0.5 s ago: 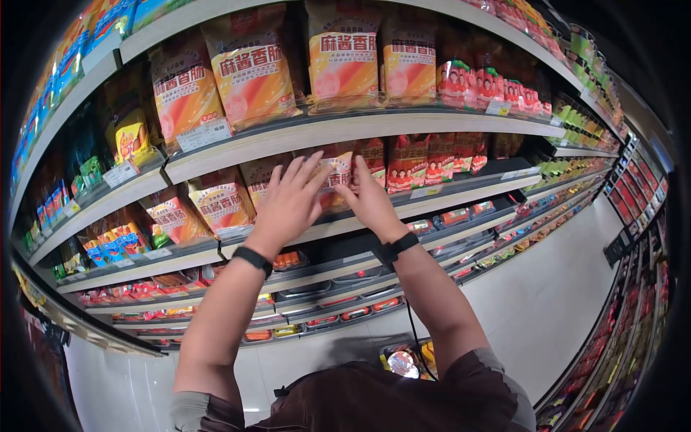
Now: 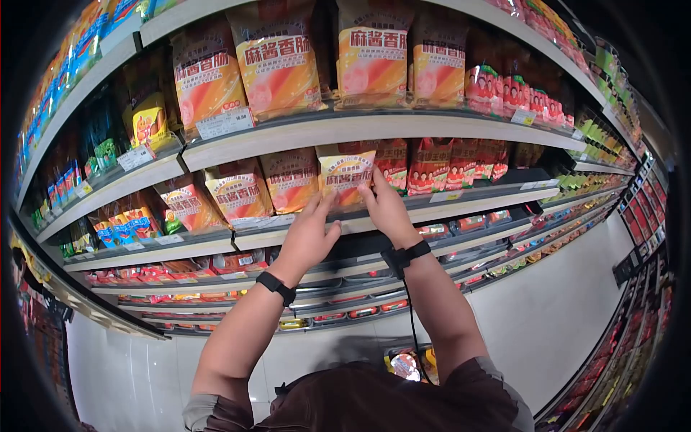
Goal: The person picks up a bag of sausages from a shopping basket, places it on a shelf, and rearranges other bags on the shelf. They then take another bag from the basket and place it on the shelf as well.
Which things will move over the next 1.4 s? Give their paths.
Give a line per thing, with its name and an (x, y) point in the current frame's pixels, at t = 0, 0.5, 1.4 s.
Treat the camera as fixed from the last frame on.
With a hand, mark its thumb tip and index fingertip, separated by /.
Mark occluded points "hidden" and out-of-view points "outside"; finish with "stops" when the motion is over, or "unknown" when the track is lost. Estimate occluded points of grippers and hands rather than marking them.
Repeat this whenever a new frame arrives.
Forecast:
left hand: (336, 223)/(334, 191) (332, 219)/(341, 180) (327, 253)/(334, 221)
right hand: (362, 186)/(373, 165) (360, 185)/(374, 166) (362, 205)/(361, 180)

